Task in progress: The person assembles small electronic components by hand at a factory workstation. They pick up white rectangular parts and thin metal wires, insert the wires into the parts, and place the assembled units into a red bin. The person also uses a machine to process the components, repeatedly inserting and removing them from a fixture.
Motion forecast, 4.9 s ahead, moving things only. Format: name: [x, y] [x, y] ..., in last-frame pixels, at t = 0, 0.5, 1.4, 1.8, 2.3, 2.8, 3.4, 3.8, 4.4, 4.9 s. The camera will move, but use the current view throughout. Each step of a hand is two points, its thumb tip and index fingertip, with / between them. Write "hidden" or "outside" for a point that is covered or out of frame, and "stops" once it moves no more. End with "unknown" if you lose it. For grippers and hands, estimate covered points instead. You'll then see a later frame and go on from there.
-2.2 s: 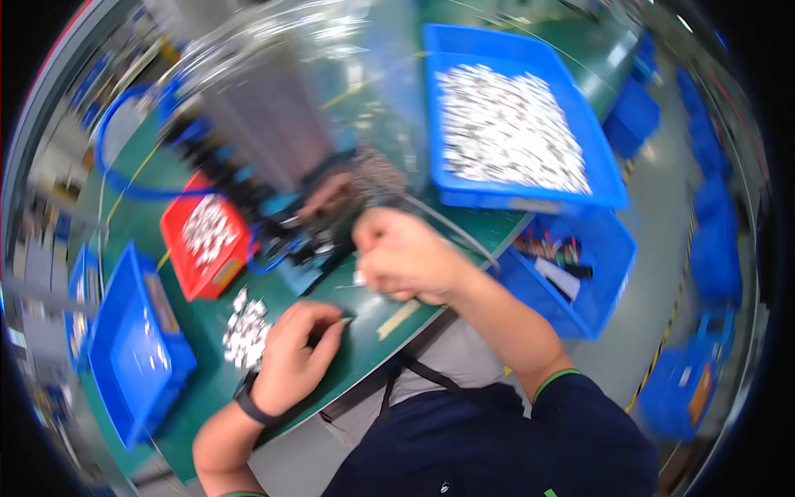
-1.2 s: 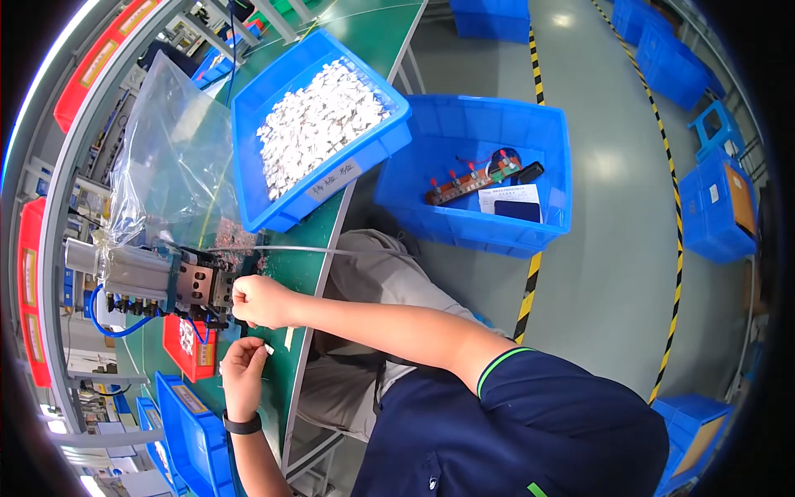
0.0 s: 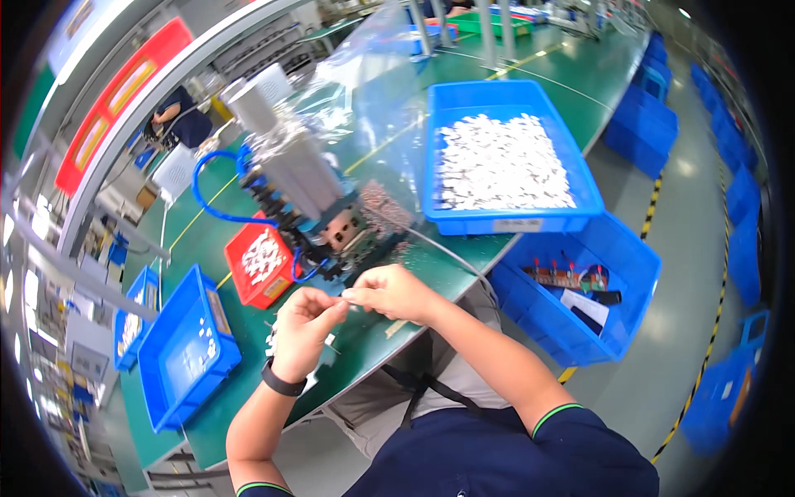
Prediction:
white rectangular component with wire leads: hidden [388, 304] hidden hidden hidden hidden hidden [381, 280] [385, 287] [386, 285]
white rectangular component with wire leads: [349, 299] [365, 319] [373, 263] [370, 264] [368, 264] [380, 272] [378, 278] [366, 299] stops
left hand: [342, 307]/[330, 305] [347, 306]/[338, 302] [373, 355]/[376, 337] [373, 358]/[377, 337] [359, 360]/[365, 337] [331, 356]/[333, 326] [335, 316]/[338, 302] [350, 293]/[358, 286] [352, 295]/[361, 295] [352, 296]/[361, 296]
right hand: [346, 295]/[359, 304] [364, 315]/[367, 317] [375, 253]/[382, 265] [372, 254]/[380, 265] [371, 254]/[377, 264] [381, 260]/[380, 264] [374, 267]/[377, 269] [365, 293]/[368, 291] [368, 299]/[373, 302] [369, 296]/[372, 299]

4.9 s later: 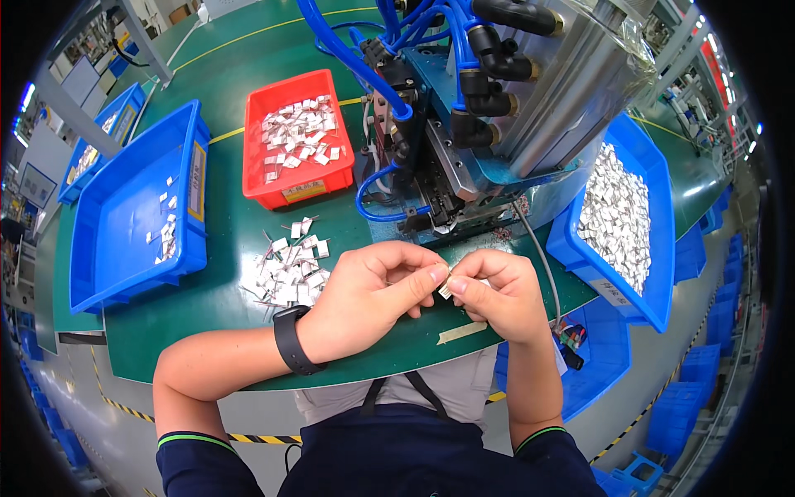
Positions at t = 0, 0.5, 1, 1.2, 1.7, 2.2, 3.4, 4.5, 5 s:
white rectangular component with wire leads: [484, 283] [483, 285] [483, 290] [485, 288] [489, 284] [489, 285] [482, 293] [521, 268] [512, 259]
left hand: [436, 274]/[439, 273] [437, 274]/[439, 276] [435, 275]/[438, 277] [432, 270]/[437, 274] [431, 271]/[437, 273] [436, 272]/[440, 272] [425, 266]/[432, 274] [434, 292]/[436, 286] [438, 289]/[438, 284]
right hand: [456, 285]/[451, 286] [453, 286]/[449, 290] [450, 295]/[449, 297] [453, 291]/[452, 293] [457, 284]/[457, 289] [456, 287]/[456, 290] [449, 295]/[458, 293] [491, 249]/[504, 256] [486, 237]/[499, 242]

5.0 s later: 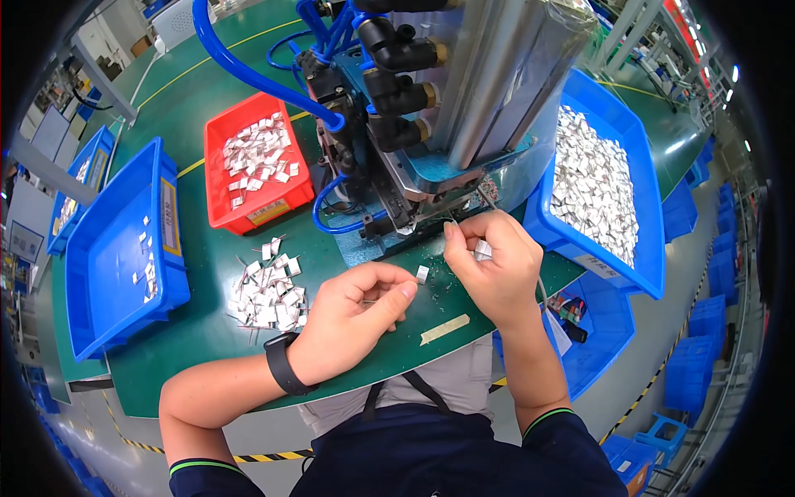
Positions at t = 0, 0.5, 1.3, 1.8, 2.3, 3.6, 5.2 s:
white rectangular component with wire leads: [483, 250] [481, 248] [476, 264] [463, 282] [457, 300] [469, 342] hidden
white rectangular component with wire leads: hidden hidden hidden hidden [404, 297] [430, 361] [460, 224]
left hand: [410, 291]/[412, 285] [410, 293]/[411, 289] [407, 288]/[409, 281] [406, 281]/[416, 277] [394, 285]/[403, 259] [408, 371]/[411, 346] [400, 347]/[404, 337]
right hand: [453, 231]/[467, 235] [450, 229]/[465, 234] [444, 247]/[459, 253] [427, 280]/[440, 279] [439, 280]/[442, 285] [440, 361]/[442, 358] [470, 211]/[481, 234]

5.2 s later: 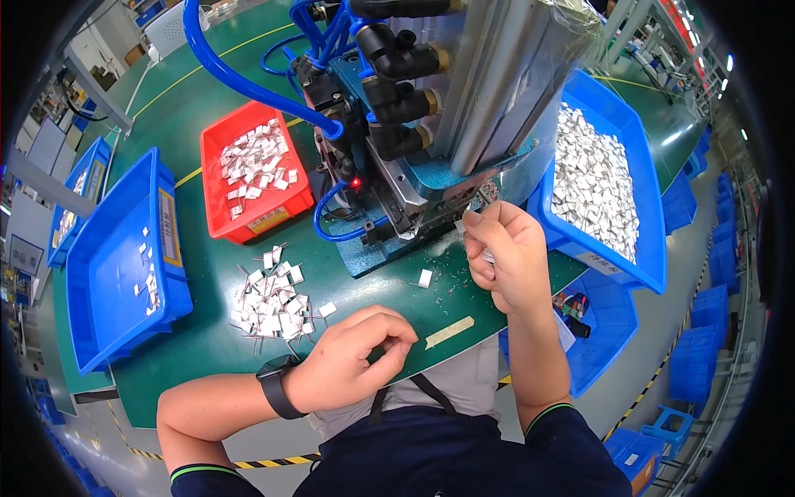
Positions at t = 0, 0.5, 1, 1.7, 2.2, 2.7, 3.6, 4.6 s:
white rectangular component with wire leads: [461, 226] [462, 236] [462, 249] hidden hidden hidden hidden hidden
white rectangular component with wire leads: [327, 309] [327, 309] [360, 310] [408, 310] [462, 238] [464, 221] [458, 242] hidden
left hand: [405, 351]/[408, 341] [350, 362]/[372, 325] [330, 335]/[343, 300] [389, 318]/[374, 277] [395, 338]/[401, 308] [392, 340]/[403, 312] [303, 308]/[317, 265] [384, 305]/[376, 286]
right hand: [471, 213]/[483, 236] [471, 226]/[479, 238] [469, 238]/[474, 241] [408, 319]/[413, 325] [462, 236]/[461, 250] [465, 221]/[465, 234] [464, 238]/[453, 236] [399, 301]/[407, 306]

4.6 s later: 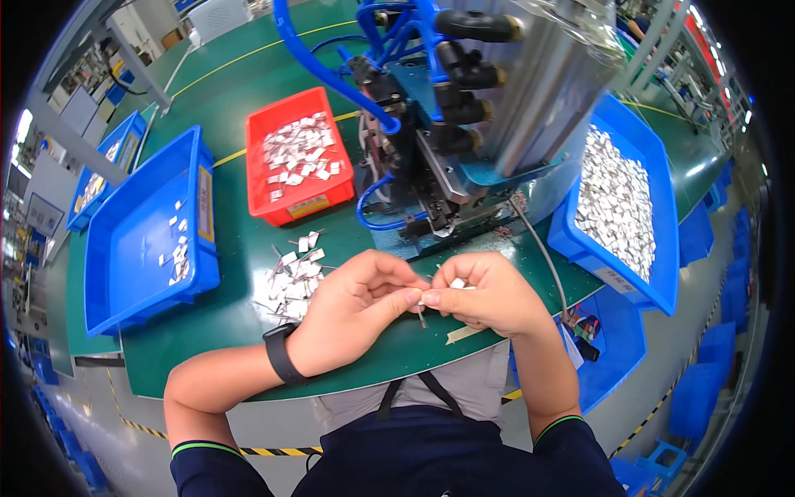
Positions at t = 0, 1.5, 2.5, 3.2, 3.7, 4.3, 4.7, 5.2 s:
white rectangular component with wire leads: [417, 304] [477, 236] [477, 254] hidden hidden hidden hidden hidden
white rectangular component with wire leads: hidden hidden hidden [402, 270] [414, 290] [473, 261] [475, 236] [476, 235]
white rectangular component with wire leads: hidden hidden hidden [372, 262] [381, 282] [396, 295] [398, 302] [399, 304]
left hand: [413, 297]/[407, 278] [416, 325]/[421, 318] [338, 289]/[354, 257] [395, 275]/[392, 265] [406, 285]/[414, 270] [414, 299]/[419, 293] [417, 306]/[422, 299] [419, 306]/[423, 304]
right hand: [428, 294]/[434, 301] [490, 227]/[496, 245] [485, 240]/[483, 241] [453, 271]/[451, 276] [427, 293]/[428, 297] [482, 256]/[481, 258] [486, 228]/[488, 234] [486, 225]/[485, 232]

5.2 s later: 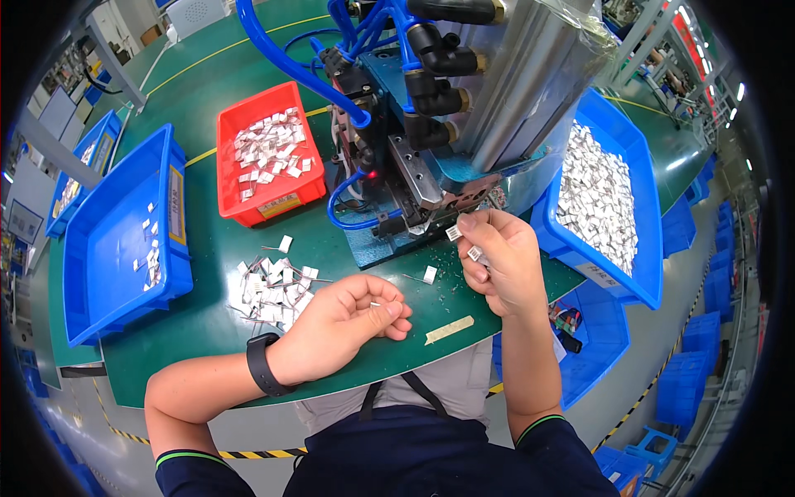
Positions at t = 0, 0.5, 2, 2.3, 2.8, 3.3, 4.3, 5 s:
white rectangular component with wire leads: [453, 232] [454, 253] hidden hidden hidden hidden hidden hidden
white rectangular component with wire leads: [375, 304] [396, 304] [458, 233] [457, 234] [461, 244] [469, 258] hidden hidden
right hand: [463, 221]/[463, 228] [457, 237]/[456, 236] [472, 222]/[475, 240] [471, 223]/[474, 242] [470, 232]/[471, 240] [483, 248]/[483, 251] [477, 295]/[470, 279] [522, 276]/[522, 268]

